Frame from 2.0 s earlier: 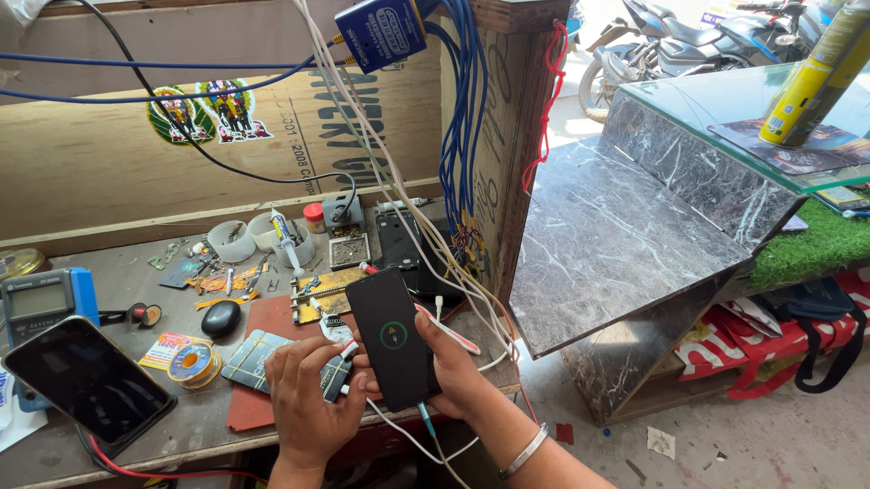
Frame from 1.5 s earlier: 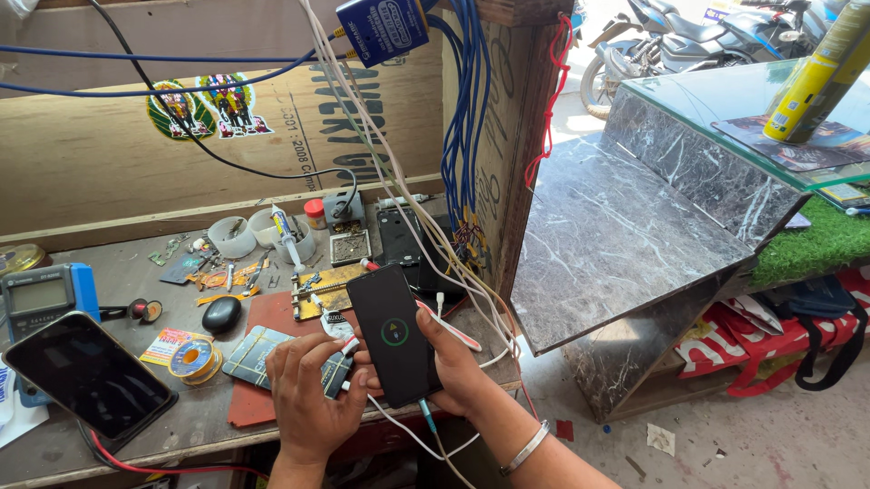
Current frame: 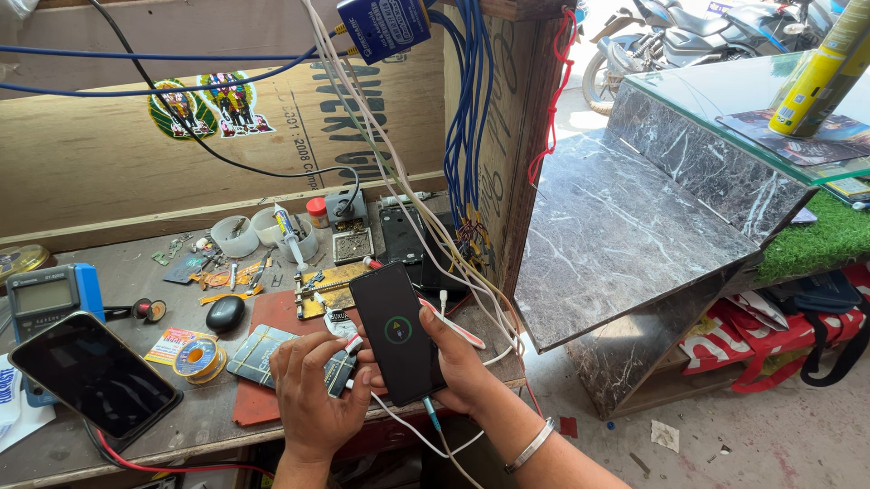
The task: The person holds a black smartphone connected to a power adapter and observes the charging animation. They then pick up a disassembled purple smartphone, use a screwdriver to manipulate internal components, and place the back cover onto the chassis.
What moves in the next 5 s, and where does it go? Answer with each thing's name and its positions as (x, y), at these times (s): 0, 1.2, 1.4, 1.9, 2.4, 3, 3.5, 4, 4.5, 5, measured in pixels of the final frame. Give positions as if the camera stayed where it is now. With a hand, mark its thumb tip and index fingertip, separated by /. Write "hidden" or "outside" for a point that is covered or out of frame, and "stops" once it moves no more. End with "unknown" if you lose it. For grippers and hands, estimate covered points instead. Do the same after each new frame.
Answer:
black smartphone with open back: (398, 333) (397, 337) (398, 337) (395, 338) (395, 338) (399, 338) (386, 330) (379, 336) stops
left hand: (370, 365)/(341, 340) (367, 369)/(340, 345) (366, 371)/(340, 346) (367, 370)/(339, 347) (366, 371)/(339, 348) (357, 376)/(335, 362) (343, 369)/(321, 355) (356, 358)/(333, 347) (351, 362)/(331, 350) (345, 364)/(334, 354)
right hand: (432, 305)/(373, 326) (433, 309)/(369, 332) (433, 309)/(372, 332) (409, 347)/(380, 309) (408, 340)/(380, 311) (416, 340)/(392, 330) (397, 329)/(384, 312) (371, 332)/(396, 284) (371, 348)/(384, 300) (372, 346)/(384, 313)

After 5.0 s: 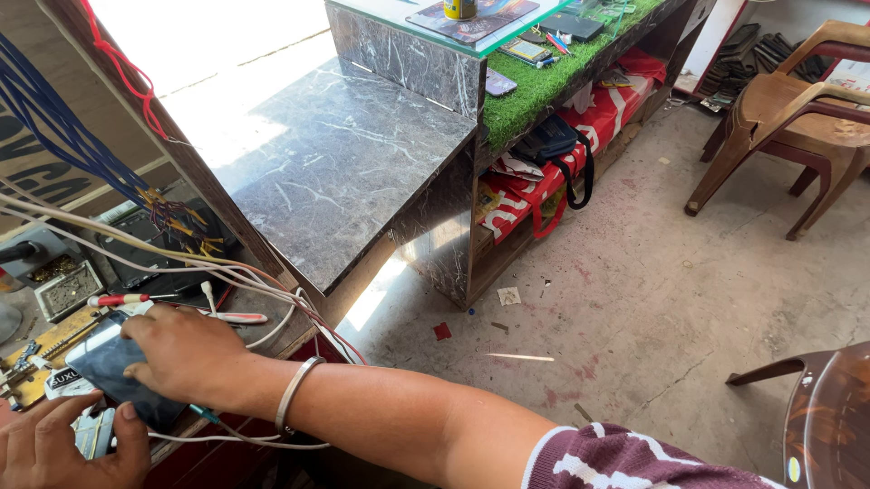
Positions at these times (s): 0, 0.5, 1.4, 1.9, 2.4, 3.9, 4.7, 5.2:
black smartphone with open back: (122, 367) (126, 363) (136, 362) (114, 373) (115, 354) (106, 357) (139, 342) (120, 354)
left hand: (116, 412)/(89, 411) (115, 409)/(92, 416) (81, 412)/(47, 403) (55, 429)/(15, 423) (127, 417)/(34, 406) (143, 418)/(6, 412) (39, 435)/outside (53, 427)/outside
right hand: (124, 378)/(126, 334) (150, 380)/(141, 337) (152, 377)/(144, 302) (141, 368)/(156, 299) (134, 357)/(152, 296) (134, 361)/(147, 302) (161, 341)/(165, 300) (146, 349)/(157, 300)

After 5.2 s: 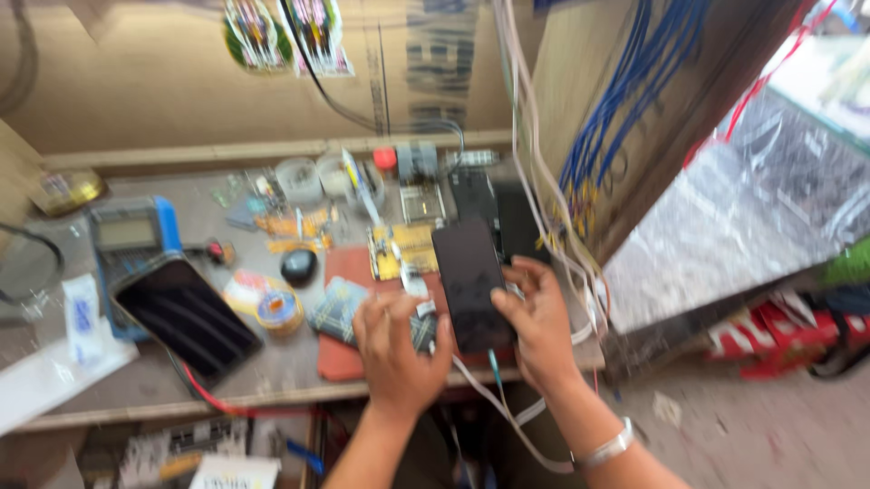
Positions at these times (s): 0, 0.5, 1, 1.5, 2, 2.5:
charging cable with teal plug: (498, 379) (498, 379) (498, 379) (498, 379) (520, 365) (532, 360)
left hand: (443, 320)/(422, 298) (448, 316)/(425, 287) (476, 338)/(467, 308) (483, 307)/(477, 278) (477, 309)/(468, 283) (485, 309)/(466, 279)
right hand: (498, 295)/(515, 260) (496, 297)/(513, 263) (496, 304)/(503, 274) (556, 339)/(541, 344) (518, 378)/(510, 333) (529, 361)/(520, 347)

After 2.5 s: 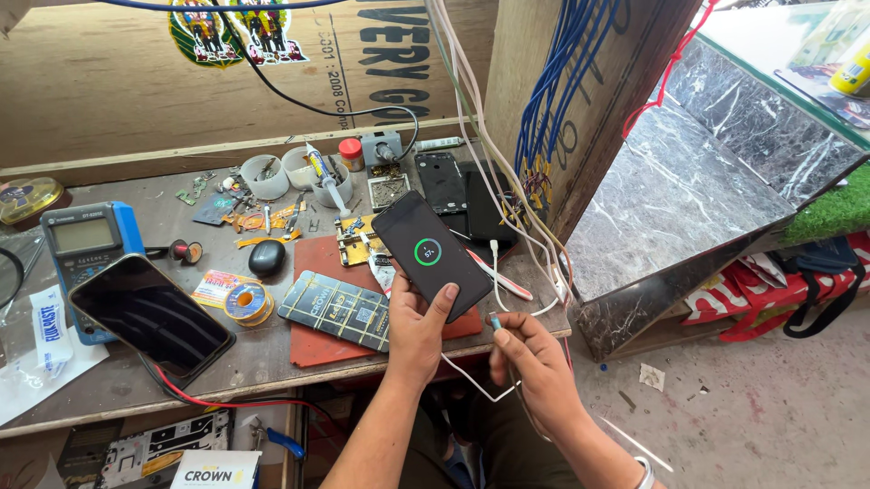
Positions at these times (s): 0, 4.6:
left hand: (453, 287)/(435, 259) (458, 266)/(446, 243)
right hand: (501, 334)/(493, 322) (865, 325)/outside

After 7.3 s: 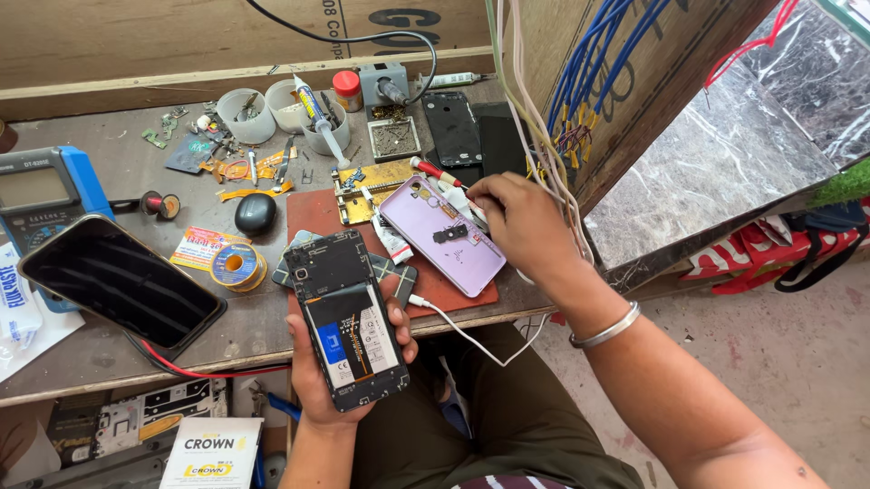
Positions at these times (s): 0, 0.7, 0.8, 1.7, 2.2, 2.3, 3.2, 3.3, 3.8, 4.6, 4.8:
black smartphone with open back: (347, 319) (367, 344) (367, 343) (329, 337) (337, 340) (337, 340) (352, 336) stops
purple phone back cover: (443, 235) (443, 235) (443, 235) (424, 201) (402, 186) (405, 188) (398, 195) stops
silver screwdriver with pink cap: hidden hidden hidden hidden (467, 229) (467, 229) (471, 241) (476, 242) (495, 244) (479, 204) (457, 196)
left hand: (281, 319)/(389, 281) (305, 343)/(410, 300) (301, 343)/(408, 301) (260, 344)/(369, 292) (269, 346)/(378, 295) (270, 345)/(379, 296) (285, 342)/(393, 294) (288, 340)/(396, 293) (289, 340)/(396, 294) (287, 335)/(385, 289) (285, 337)/(380, 286)
right hand: (482, 199)/(474, 193) (487, 214)/(483, 206) (494, 217)/(487, 209) (456, 198)/(459, 188) (437, 183)/(440, 172) (446, 185)/(452, 176) (481, 260)/(470, 233) (487, 258)/(480, 235) (511, 253)/(502, 249) (467, 217)/(503, 168) (446, 210)/(473, 164)

